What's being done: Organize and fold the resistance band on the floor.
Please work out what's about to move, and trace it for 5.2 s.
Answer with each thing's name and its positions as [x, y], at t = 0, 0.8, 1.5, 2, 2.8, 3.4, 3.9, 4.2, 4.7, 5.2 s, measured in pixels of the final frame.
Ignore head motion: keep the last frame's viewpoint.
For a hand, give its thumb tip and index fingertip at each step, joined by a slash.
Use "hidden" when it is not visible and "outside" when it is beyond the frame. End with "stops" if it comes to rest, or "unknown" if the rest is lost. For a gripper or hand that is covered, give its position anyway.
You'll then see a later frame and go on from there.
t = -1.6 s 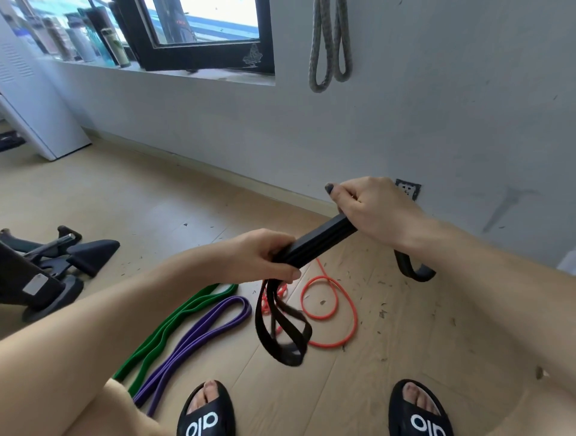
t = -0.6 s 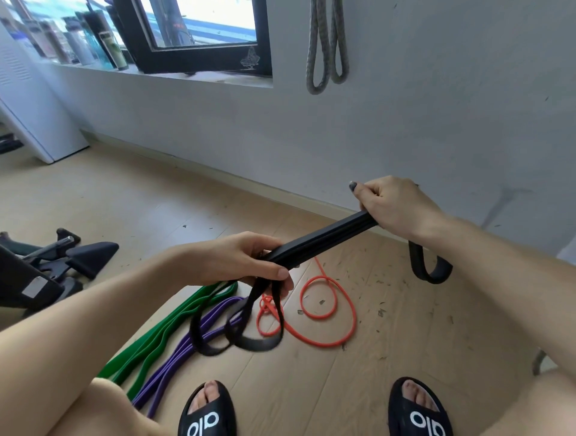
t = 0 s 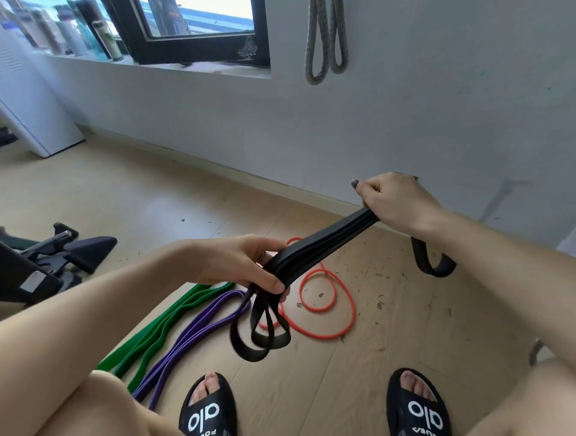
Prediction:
black resistance band: [324, 241] [323, 240] [307, 238] [247, 281] [119, 294] [119, 302] [120, 305] [120, 305] [125, 302] [135, 292]
left hand: [277, 289]/[301, 264] [283, 286]/[295, 265] [259, 256]/[254, 270] [196, 304]/[189, 306] [83, 343]/[83, 335] [89, 349]/[84, 349] [104, 360]/[83, 343] [96, 371]/[82, 347] [97, 363]/[80, 357] [131, 320]/[117, 309]
right hand: [353, 176]/[373, 207] [360, 177]/[382, 204] [345, 190]/[377, 215] [326, 288]/[332, 283] [209, 280]/[208, 270] [169, 281]/[170, 281] [177, 284]/[174, 280] [186, 286]/[177, 277] [191, 284]/[184, 270] [194, 282]/[185, 264]

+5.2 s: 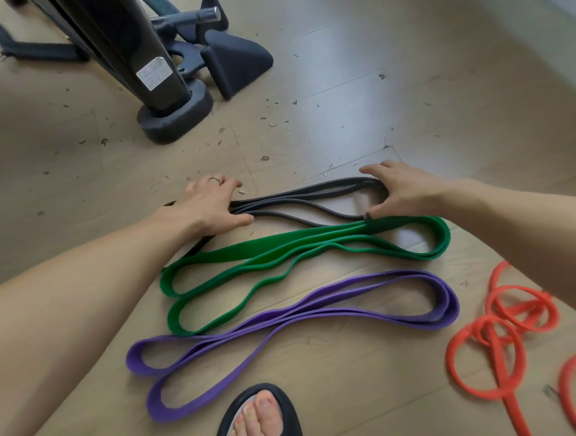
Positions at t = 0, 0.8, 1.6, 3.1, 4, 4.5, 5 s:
black resistance band: [286, 198] [294, 223] [294, 223] hidden hidden hidden hidden
orange resistance band: [506, 337] [542, 341] outside outside outside outside outside
left hand: [254, 216]/[240, 182] [530, 347]/[512, 308] unknown
right hand: [366, 214]/[362, 168] [502, 362]/[512, 331] unknown

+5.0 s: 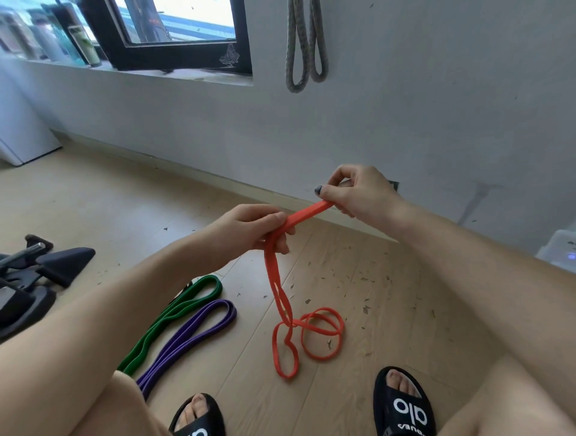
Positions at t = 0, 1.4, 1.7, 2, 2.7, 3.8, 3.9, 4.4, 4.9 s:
orange resistance band: [284, 307] [287, 292] [287, 300] [290, 273] [286, 275] [281, 271] [278, 270] [278, 277] [270, 257]
left hand: [281, 215]/[291, 234] [292, 229]/[306, 237] [287, 233]/[305, 241] [290, 222]/[305, 235] [296, 219]/[316, 219] [294, 222]/[301, 246] [293, 223]/[298, 247] [286, 222]/[300, 244] [279, 223]/[293, 240]
right hand: [316, 188]/[326, 194] [287, 197]/[287, 225] [282, 201]/[287, 206] [302, 172]/[308, 181] [289, 187]/[296, 214] [315, 172]/[326, 178] [314, 181]/[326, 187] [279, 202]/[285, 212] [324, 169]/[330, 172]

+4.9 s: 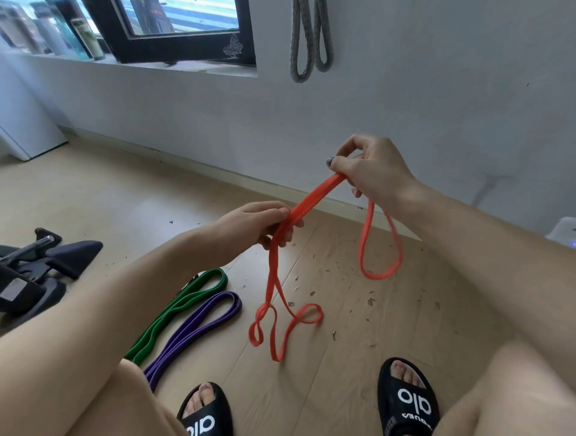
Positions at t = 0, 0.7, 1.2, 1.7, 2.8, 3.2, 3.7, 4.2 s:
orange resistance band: [275, 247] [287, 239] [286, 238] [282, 238] [299, 229] [289, 218] [294, 219] [296, 204]
left hand: [284, 214]/[298, 231] [289, 213]/[293, 216] [287, 217]/[295, 220] [290, 214]/[294, 216] [294, 233]/[294, 234] [281, 227]/[284, 228] [282, 225]/[284, 231] [281, 216]/[283, 224]
right hand: [329, 159]/[335, 162] [336, 156]/[341, 161] [338, 158]/[340, 164] [289, 198]/[301, 217] [308, 171]/[319, 187] [329, 164]/[348, 188] [325, 167]/[342, 186] [330, 159]/[347, 181]

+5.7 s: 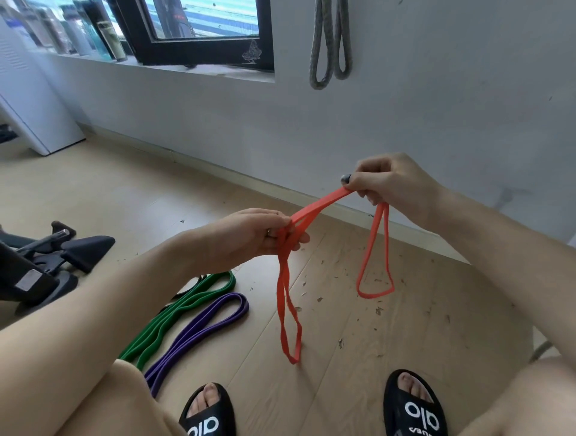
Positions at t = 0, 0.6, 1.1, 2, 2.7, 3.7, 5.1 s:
orange resistance band: [308, 214] [313, 212] [311, 229] [315, 222] [325, 214] [314, 221] [318, 215]
left hand: [286, 224]/[301, 236] [290, 226]/[304, 228] [295, 226]/[310, 236] [285, 233]/[301, 244] [278, 235]/[285, 242] [279, 231]/[284, 240] [305, 234]/[302, 231]
right hand: [341, 181]/[347, 196] [345, 180]/[354, 198] [310, 215]/[318, 234] [321, 202]/[345, 224] [344, 192]/[366, 215] [318, 210]/[335, 224] [321, 202]/[344, 216]

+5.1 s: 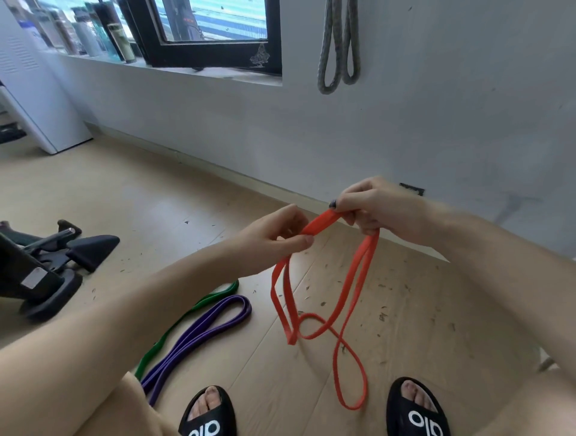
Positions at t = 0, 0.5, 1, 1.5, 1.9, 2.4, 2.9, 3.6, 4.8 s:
orange resistance band: [326, 220] [333, 217] [345, 270] [355, 261] [369, 265] [388, 250] [396, 259] [374, 273] [378, 278]
left hand: [313, 239]/[309, 236] [292, 239]/[300, 235] [301, 239]/[302, 234] [292, 250]/[294, 236] [291, 244]/[306, 246] [273, 246]/[288, 243] [271, 247]/[271, 251] [291, 247]/[289, 237] [258, 237]/[266, 239]
right hand: [329, 207]/[352, 222] [344, 204]/[363, 222] [305, 228]/[315, 251] [325, 210]/[341, 229] [348, 198]/[358, 215] [372, 188]/[375, 202] [372, 211]/[381, 229] [317, 227]/[324, 243] [340, 207]/[351, 219]

